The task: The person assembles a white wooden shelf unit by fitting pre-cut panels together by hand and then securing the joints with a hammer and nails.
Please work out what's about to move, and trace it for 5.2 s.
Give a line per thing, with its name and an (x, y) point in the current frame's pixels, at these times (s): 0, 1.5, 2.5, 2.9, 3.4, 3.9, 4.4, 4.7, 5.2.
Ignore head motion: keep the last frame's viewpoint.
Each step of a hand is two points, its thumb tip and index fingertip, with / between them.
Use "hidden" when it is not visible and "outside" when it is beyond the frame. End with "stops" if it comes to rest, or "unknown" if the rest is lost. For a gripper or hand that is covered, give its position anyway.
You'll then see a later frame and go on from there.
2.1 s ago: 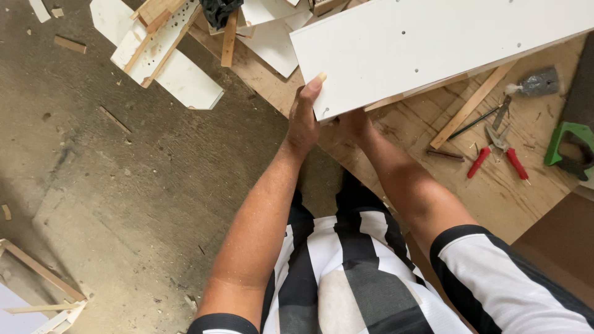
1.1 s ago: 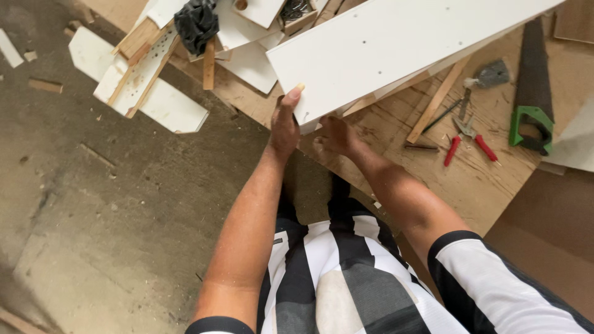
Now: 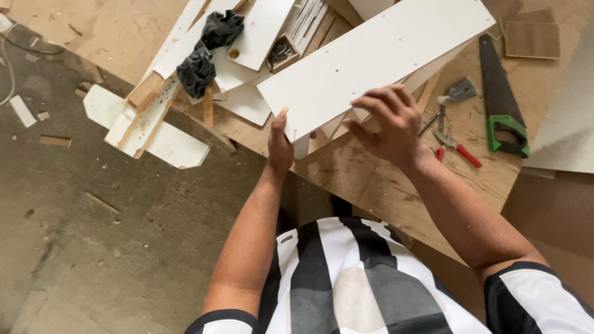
white wooden shelf unit: (373, 74) (387, 97) (338, 164) (346, 168) (350, 172) (352, 172) (351, 163) stops
short white wooden strip: hidden hidden (275, 205) (284, 197) (288, 203) (291, 205) (286, 197) (284, 191) (280, 189)
left hand: (278, 116)/(297, 115) (285, 152)/(295, 145) (237, 141)/(260, 149) (255, 133)/(270, 140) (258, 142)/(273, 147) (263, 148)/(276, 150) (265, 144)/(275, 147) (267, 140)/(275, 142) (261, 135)/(272, 137)
right hand: (345, 117)/(357, 103) (441, 94)/(446, 97) (416, 137)/(430, 145) (412, 138)/(427, 145) (410, 138)/(424, 144) (409, 138)/(426, 147) (297, 216)/(309, 191) (284, 241)/(305, 204) (290, 238)/(304, 209)

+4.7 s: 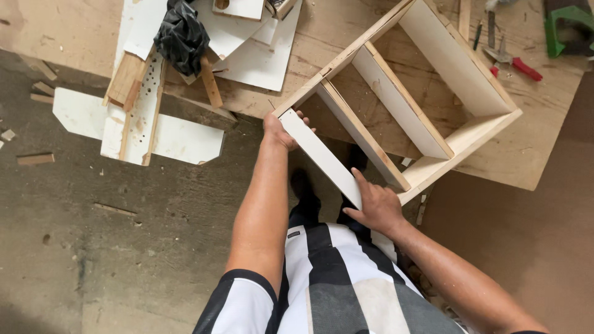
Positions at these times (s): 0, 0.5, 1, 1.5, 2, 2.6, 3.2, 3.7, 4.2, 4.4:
white wooden shelf unit: (394, 107) (393, 104) (392, 105) (392, 106) (391, 103) (386, 106) (380, 110) (380, 110) (371, 95) (363, 60)
short white wooden strip: (325, 161) (321, 160) (320, 159) (319, 160) (318, 159) (315, 165) (311, 166) (310, 165) (308, 148) (303, 124)
left hand: (282, 109)/(294, 108) (275, 106)/(290, 104) (259, 108)/(291, 104) (270, 108)/(292, 105) (273, 107)/(289, 103) (267, 107)/(285, 106) (265, 107)/(281, 107) (263, 107)/(280, 108) (252, 80)/(273, 82) (242, 48)/(271, 48)
right hand: (346, 212)/(355, 168) (348, 206)/(356, 174) (345, 205)/(356, 174) (342, 208)/(354, 176) (347, 215)/(354, 183) (346, 218)/(353, 187) (393, 187)/(432, 170) (436, 150)/(434, 157) (425, 148)/(418, 150) (402, 124)/(395, 124)

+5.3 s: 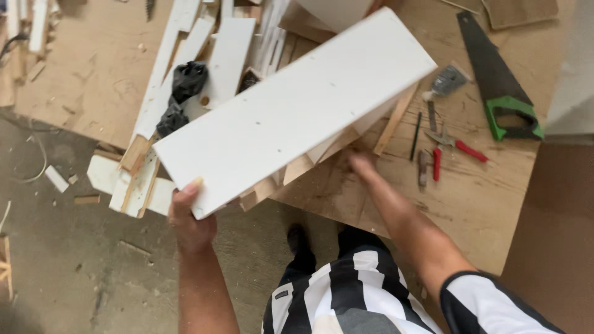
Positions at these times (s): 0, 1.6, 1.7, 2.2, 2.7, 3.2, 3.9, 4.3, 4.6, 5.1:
white wooden shelf unit: (297, 125) (266, 238) (266, 236) (231, 201) stops
short white wooden strip: hidden outside outside outside (166, 161) (156, 166) stops
long white board with bare wood end: (176, 79) (176, 79) (176, 79) (176, 79) (176, 79) (176, 79) (162, 77) (98, 71) (156, 129) (223, 188)
left hand: (195, 189)/(205, 179) outside outside (109, 185)/(128, 175) (196, 149)/(205, 151) (159, 158)/(132, 149) (135, 164)/(136, 159) (119, 214)/(115, 193) (183, 299)/(167, 283) outside
right hand: (349, 146)/(350, 148) (394, 241)/(400, 230) (398, 240)/(404, 225) (343, 235)/(359, 224) (280, 225)/(289, 219) (248, 220)/(255, 209) (194, 211)/(206, 198) (75, 231)/(93, 187) (62, 272)/(79, 279) (255, 318)/(257, 304)

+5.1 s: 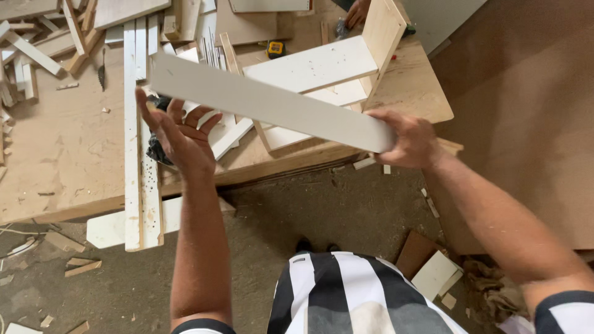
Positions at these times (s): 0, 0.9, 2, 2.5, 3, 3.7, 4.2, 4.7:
long white board with bare wood end: (292, 109) (343, 13) (269, 67) stops
left hand: (160, 115)/(143, 92) (220, 47)/(219, 44) (247, 68)/(221, 62) (239, 64)/(240, 80) (240, 67)/(242, 83) (233, 90)/(230, 103) (281, 176)/(274, 182) (322, 231)/(318, 235)
right hand: (370, 147)/(370, 113) (404, 15)/outside (407, 16)/(405, 7) (384, 25)/(389, 29) (390, 23)/(392, 37) (388, 62)/(391, 56) (379, 147)/(382, 144) (382, 219)/(385, 215)

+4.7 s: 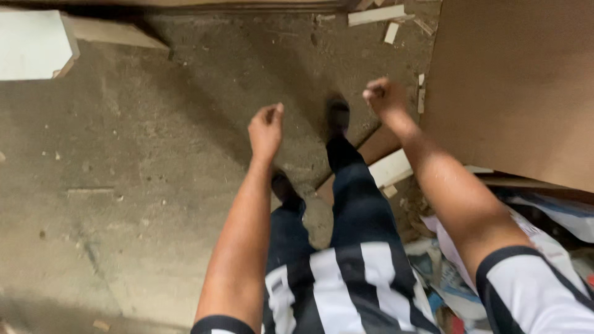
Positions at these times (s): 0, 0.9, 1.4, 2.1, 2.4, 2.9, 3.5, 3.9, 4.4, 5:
left hand: (280, 104)/(274, 105) (303, 140)/(300, 140) (302, 148)/(300, 149) (243, 70)/(236, 66) outside outside outside outside outside outside
right hand: (365, 93)/(370, 88) (333, 141)/(338, 136) (338, 148)/(338, 147) (489, 22)/(482, 24) outside outside outside outside outside outside

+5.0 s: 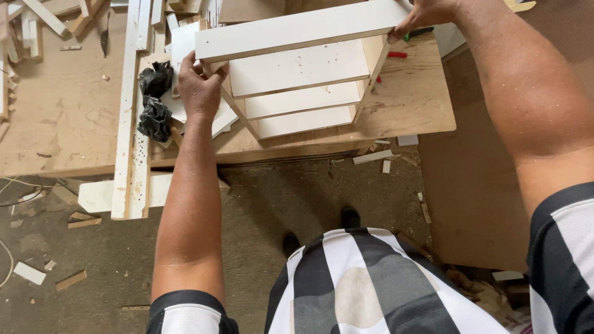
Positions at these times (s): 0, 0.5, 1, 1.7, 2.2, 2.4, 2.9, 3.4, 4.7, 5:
white wooden shelf unit: (300, 82) (299, 75) (299, 81) (302, 81) (310, 88) (311, 88) (317, 93) (320, 94) (373, 99) (370, 99)
long white board with bare wood end: (329, 23) outside (393, 51) (391, 69) stops
left hand: (225, 65)/(203, 56) (207, 59)/(208, 62) (205, 58)/(205, 84) (207, 60)/(206, 86) (214, 64)/(220, 92) (218, 66)/(222, 94) (222, 90)/(235, 115) (230, 91)/(238, 114) (294, 152)/(317, 149) (295, 154)/(322, 162)
right hand: (393, 39)/(410, 11) (416, 20)/(425, 4) (403, 85)/(416, 76) (383, 63)/(379, 62) (409, 34)/(386, 29) (412, 32)/(385, 29) (418, 31)/(396, 31) (414, 31)/(395, 35) (307, 27)/(325, 24) (288, 55)/(308, 47)

